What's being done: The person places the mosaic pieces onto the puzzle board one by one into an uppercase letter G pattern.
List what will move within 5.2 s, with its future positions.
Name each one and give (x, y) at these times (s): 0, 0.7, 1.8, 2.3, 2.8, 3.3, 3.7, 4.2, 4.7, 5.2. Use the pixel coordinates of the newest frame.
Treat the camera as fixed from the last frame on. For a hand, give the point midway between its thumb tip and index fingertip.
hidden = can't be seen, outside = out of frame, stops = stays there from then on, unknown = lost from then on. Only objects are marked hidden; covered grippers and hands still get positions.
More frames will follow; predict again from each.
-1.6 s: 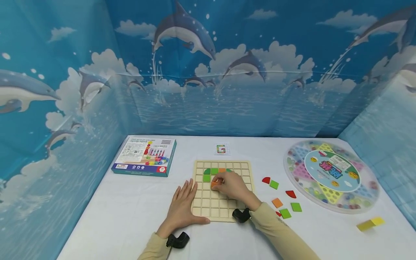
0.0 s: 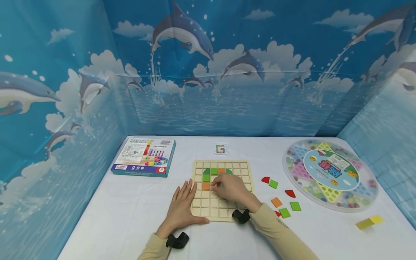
green square tile: (274, 184) (272, 184) (272, 188) (233, 190) (208, 193) (206, 194) stops
right hand: (219, 188) (276, 180) (278, 189) (240, 191) (216, 192) (212, 193) (213, 193) (216, 196) (259, 178) (275, 180)

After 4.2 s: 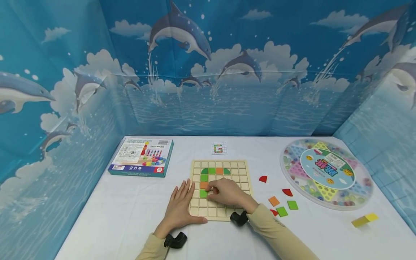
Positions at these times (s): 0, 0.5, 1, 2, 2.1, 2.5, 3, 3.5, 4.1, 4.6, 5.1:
red quarter-circle tile: (263, 178) (263, 179) (262, 180) (261, 178) (257, 178) (222, 191) (203, 200) stops
right hand: (214, 195) (257, 178) (272, 180) (266, 180) (261, 180) (228, 194) (209, 200) (209, 200) (210, 202) (212, 204) (245, 197)

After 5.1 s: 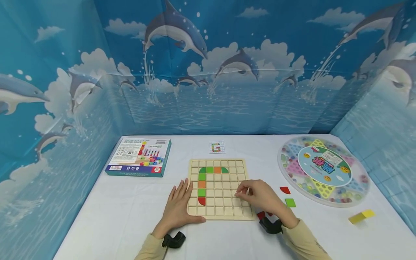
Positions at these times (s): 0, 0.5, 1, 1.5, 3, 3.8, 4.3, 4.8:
green square tile: (279, 210) (279, 210) (279, 209) (281, 212) (210, 197) (210, 201) stops
right hand: (243, 196) (273, 202) (282, 211) (287, 215) (217, 196) (218, 201) (246, 197) (277, 196)

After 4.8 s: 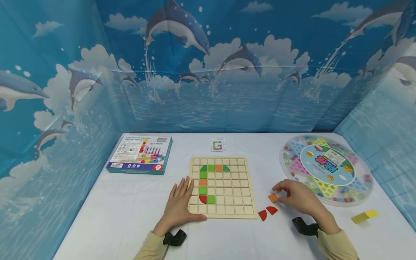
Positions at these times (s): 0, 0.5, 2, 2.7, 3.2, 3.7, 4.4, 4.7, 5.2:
orange square tile: (274, 198) (273, 199) (225, 197) (220, 200) stops
right hand: (279, 195) (278, 200) (232, 198) (226, 197) (227, 199) (251, 190) (278, 208) stops

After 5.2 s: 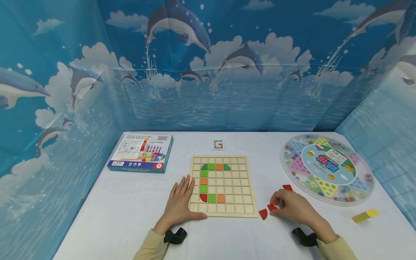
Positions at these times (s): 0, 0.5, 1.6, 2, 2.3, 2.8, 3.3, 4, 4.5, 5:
red quarter-circle tile: (272, 208) (275, 200) (230, 195) stops
right hand: (277, 210) (278, 204) (236, 197) (237, 196) (236, 196) (235, 198) (236, 199) (236, 198) (240, 199) (284, 199)

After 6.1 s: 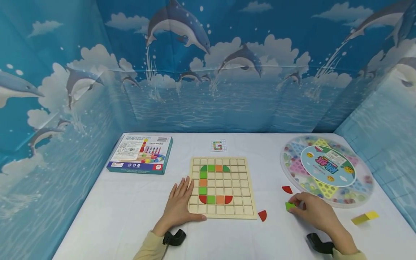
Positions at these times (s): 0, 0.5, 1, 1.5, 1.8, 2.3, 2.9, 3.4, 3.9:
green square tile: (290, 207) (280, 200) (243, 191) (229, 191) stops
right hand: (295, 209) (284, 203) (249, 193) (235, 191) (235, 190) (236, 191) (245, 189) (290, 190) (296, 194)

